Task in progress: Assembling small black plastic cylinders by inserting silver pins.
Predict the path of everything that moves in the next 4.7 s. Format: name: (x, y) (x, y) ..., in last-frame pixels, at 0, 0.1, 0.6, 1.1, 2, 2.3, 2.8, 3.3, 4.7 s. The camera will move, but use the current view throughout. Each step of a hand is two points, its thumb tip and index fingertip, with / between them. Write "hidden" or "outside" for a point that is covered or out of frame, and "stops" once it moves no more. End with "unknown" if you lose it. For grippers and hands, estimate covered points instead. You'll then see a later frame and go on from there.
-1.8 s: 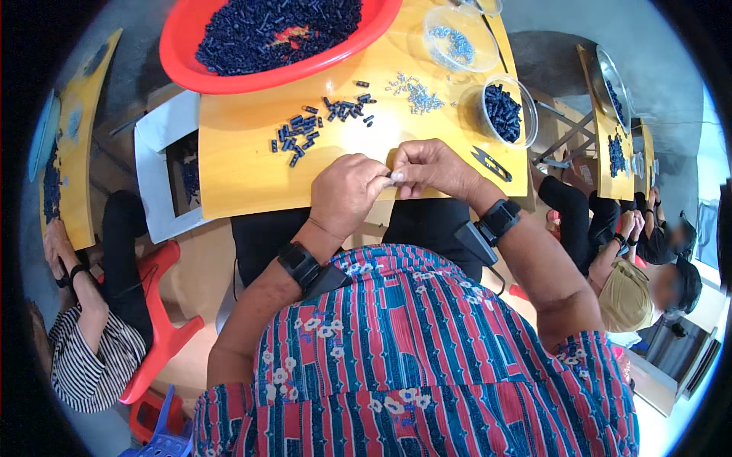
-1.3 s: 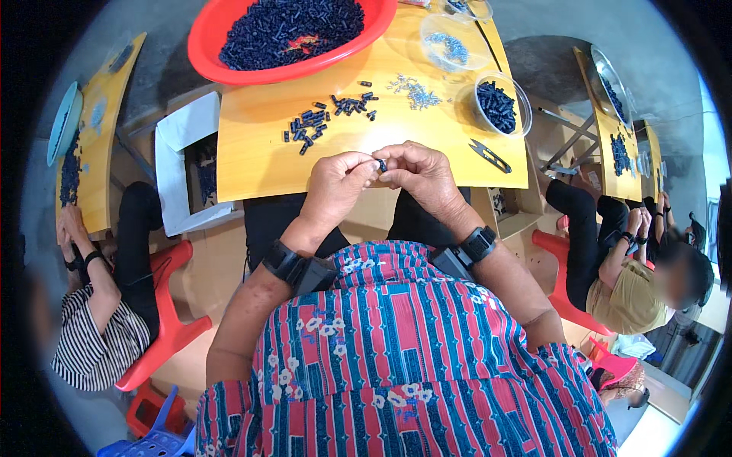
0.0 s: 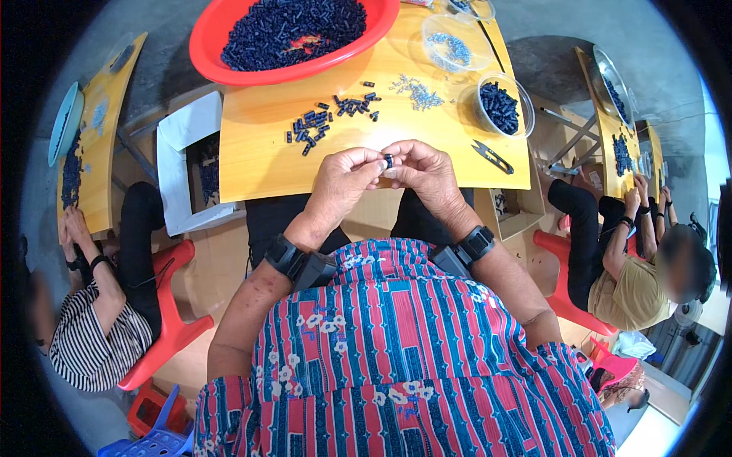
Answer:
small black plastic cylinder: (388, 161) (388, 161) (400, 152) hidden hidden hidden hidden hidden hidden
small black plastic cylinder: hidden hidden hidden hidden hidden hidden (382, 100) (392, 132) (383, 189)
left hand: (383, 163)/(387, 166) (384, 163)/(388, 165) (383, 163)/(390, 164) (363, 166)/(368, 162) (367, 176)/(367, 172) (370, 178)/(369, 175) (370, 178)/(369, 175) (366, 176)/(366, 171) (382, 198)/(384, 198)
right hand: (387, 172)/(383, 154) (386, 171)/(383, 154) (397, 162)/(398, 143) (499, 105)/(505, 95) (390, 112)/(386, 106) (392, 101)/(382, 95) (390, 105)/(387, 97) (394, 142)/(392, 137) (390, 191)/(384, 185)

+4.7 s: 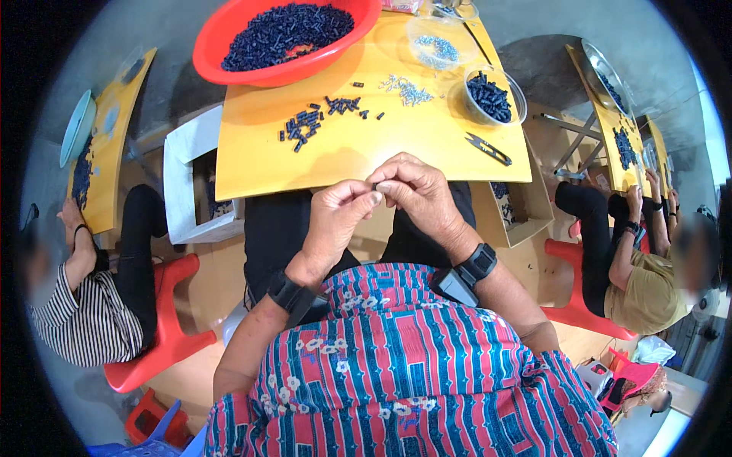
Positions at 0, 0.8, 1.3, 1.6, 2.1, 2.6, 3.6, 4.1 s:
small black plastic cylinder: (374, 186) (368, 163) (368, 168) (369, 167) (368, 166) (369, 166) (366, 157) (370, 156)
tiny silver pin: hidden hidden hidden hidden hidden hidden (409, 131) (383, 151)
left hand: (374, 197)/(377, 197) (365, 171)/(361, 164) (366, 176)/(364, 168) (366, 174)/(364, 167) (366, 174)/(364, 166) (367, 174)/(365, 166) (364, 166)/(361, 160) (368, 165)/(365, 160)
right hand: (381, 187)/(374, 182) (418, 127)/(420, 119) (427, 126)/(423, 120) (427, 122)/(424, 119) (428, 123)/(423, 115) (415, 121)/(408, 115) (412, 135)/(413, 132) (390, 148)/(385, 147)

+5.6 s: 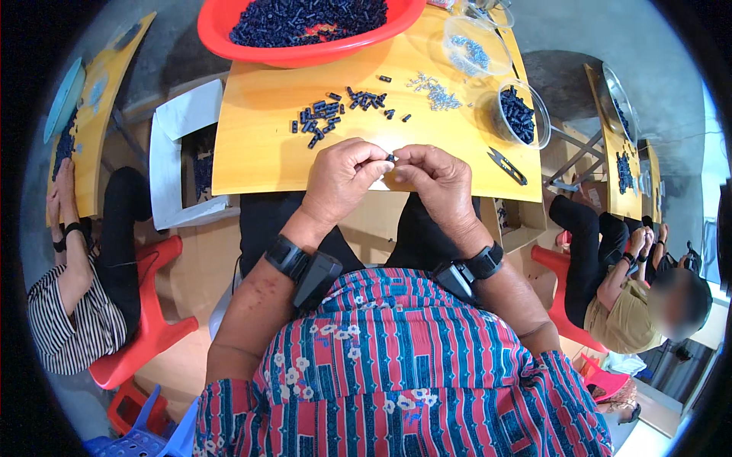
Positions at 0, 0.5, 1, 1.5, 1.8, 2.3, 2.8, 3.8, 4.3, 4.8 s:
thin black plastic insert: (406, 118) (406, 118) (406, 118) (406, 118) (406, 118) hidden hidden (397, 154) (395, 154) hidden
right hand: (398, 171)/(397, 156) (397, 171)/(398, 164) (400, 168)/(398, 158) (407, 163)/(406, 157) (412, 131)/(415, 123) (410, 140)/(414, 138) (416, 144)/(405, 141) (402, 149)/(396, 144) stops

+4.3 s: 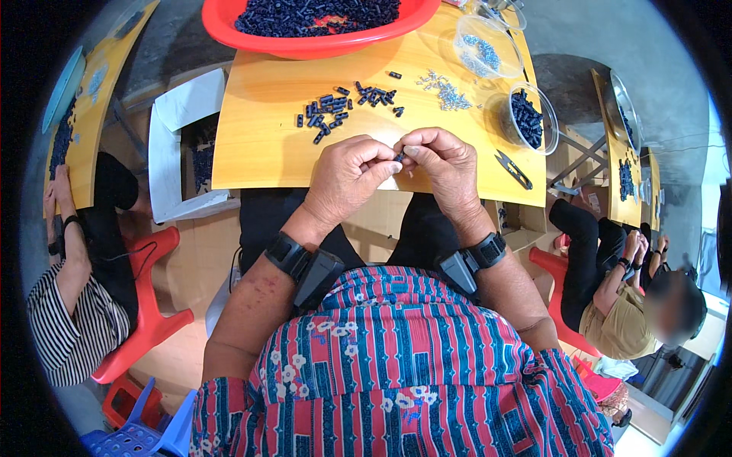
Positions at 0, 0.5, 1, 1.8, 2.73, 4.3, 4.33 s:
left hand: (396, 168)/(389, 164) (396, 167)/(389, 164) (391, 165)/(388, 161) (389, 159)/(384, 157) (393, 164)/(386, 161) (388, 184)/(387, 168) (387, 184)/(386, 168)
right hand: (408, 148)/(403, 145) (409, 149)/(404, 146) (410, 160)/(397, 156) (407, 156)/(400, 144) (402, 150)/(394, 151) (353, 147)/(349, 131) (353, 147)/(349, 131)

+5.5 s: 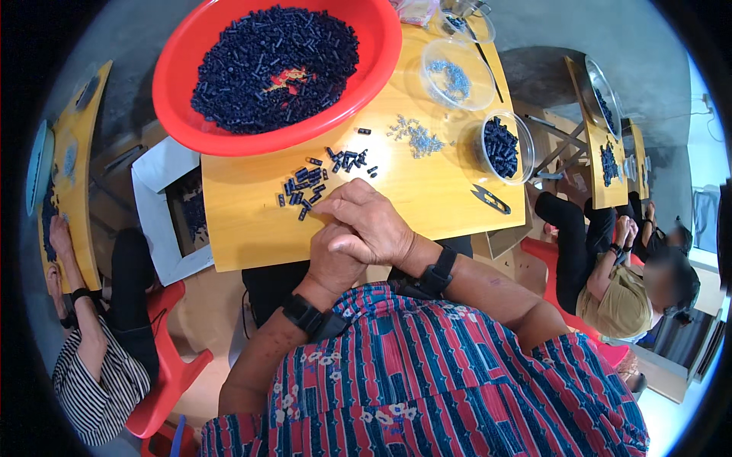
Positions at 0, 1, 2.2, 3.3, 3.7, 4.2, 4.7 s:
small black plastic cylinder: hidden hidden hidden (386, 166) (373, 213) stops
left hand: (374, 237)/(366, 224) (370, 213)/(367, 211) (372, 228)/(374, 224) (372, 224)/(370, 218) (376, 222)/(368, 215) (363, 212)/(364, 209) (366, 217)/(364, 213)
right hand: (328, 254)/(319, 207) (380, 216)/(370, 203) (386, 166)/(383, 156) (394, 173)/(395, 166) (381, 214)/(385, 206) (378, 215)/(375, 206) (378, 216)/(373, 210)

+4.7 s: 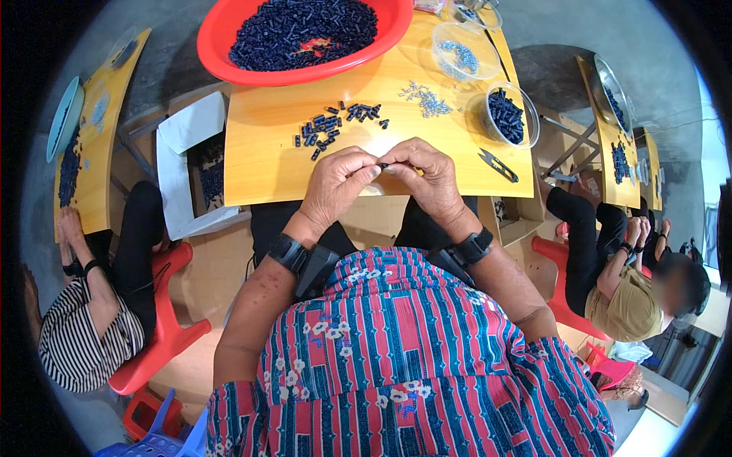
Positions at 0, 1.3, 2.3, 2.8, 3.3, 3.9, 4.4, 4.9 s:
tiny silver pin: hidden hidden (410, 133) (389, 166) hidden hidden hidden hidden
right hand: (388, 170)/(383, 163) (438, 129)/(435, 126) (428, 141)/(419, 132) (393, 164)/(387, 160) (394, 165)/(387, 164) (400, 168)/(388, 162) (398, 169)/(391, 160) (396, 158)/(395, 148)

